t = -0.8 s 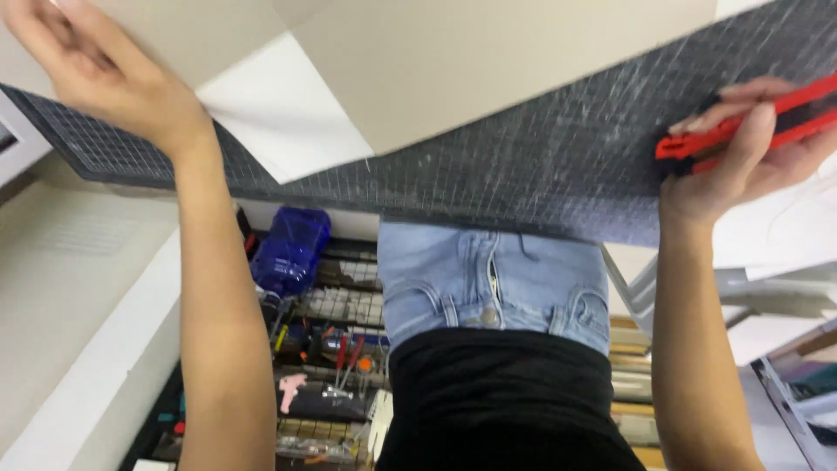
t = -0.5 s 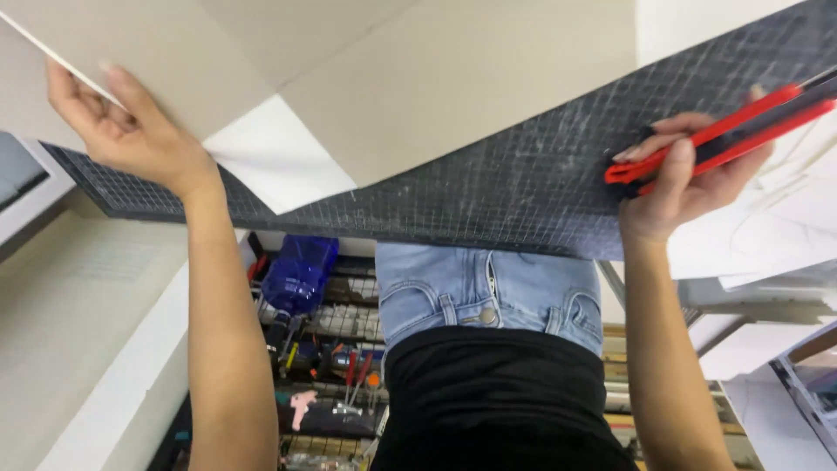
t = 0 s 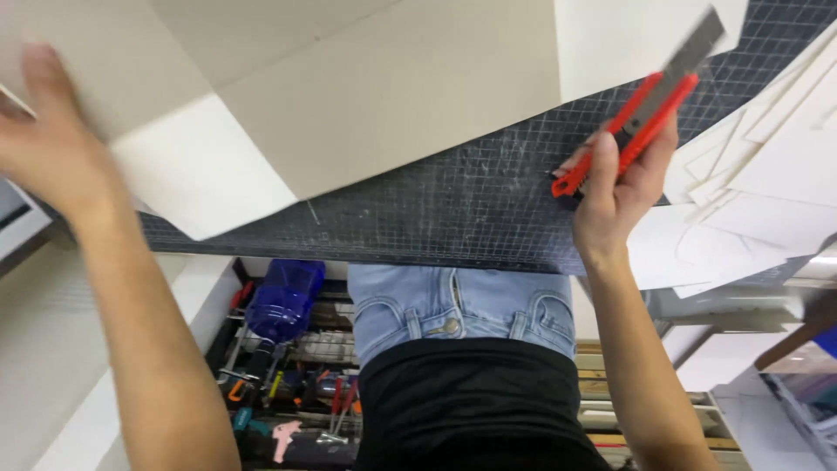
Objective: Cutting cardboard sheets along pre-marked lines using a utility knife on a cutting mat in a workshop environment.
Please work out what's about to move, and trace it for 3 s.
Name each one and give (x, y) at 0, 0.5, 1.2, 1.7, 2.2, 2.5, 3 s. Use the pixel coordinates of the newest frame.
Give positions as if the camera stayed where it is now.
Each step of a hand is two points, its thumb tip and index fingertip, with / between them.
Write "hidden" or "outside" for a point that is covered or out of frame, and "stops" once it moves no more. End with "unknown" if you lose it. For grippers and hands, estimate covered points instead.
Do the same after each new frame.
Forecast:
red utility knife: (643, 115) (571, 48) (563, 41) (561, 88) (581, 188) (745, 175) (609, 156)
grey cardboard sheet with white corners: (366, 72) (341, 66) (329, 61) outside outside outside outside
left hand: (44, 45)/(15, 46) outside outside unknown
right hand: (613, 131)/(674, 88) (566, 90)/(597, 22) (561, 86)/(586, 17) (568, 130)/(571, 54) (590, 224)/(586, 150) (677, 219)/(761, 134) (585, 198)/(624, 122)

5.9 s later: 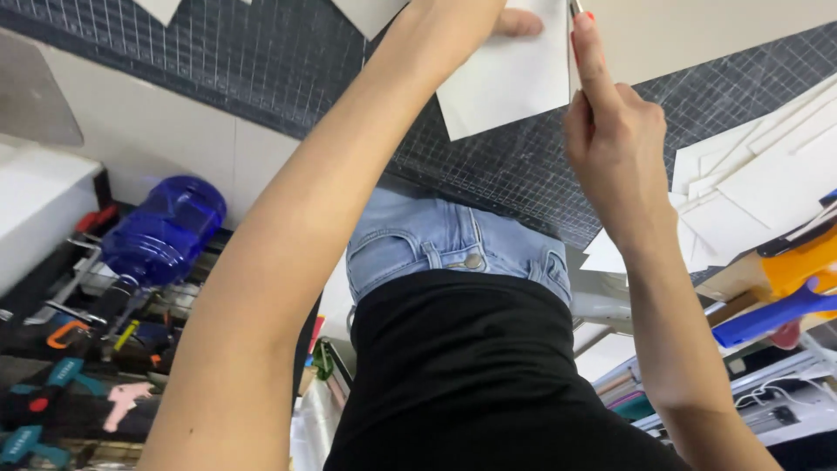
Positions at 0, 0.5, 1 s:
red utility knife: (578, 26) (581, 133) (741, 150)
right hand: (587, 97)/(585, 25) (585, 173)/(584, 119) (683, 167)/(712, 143)

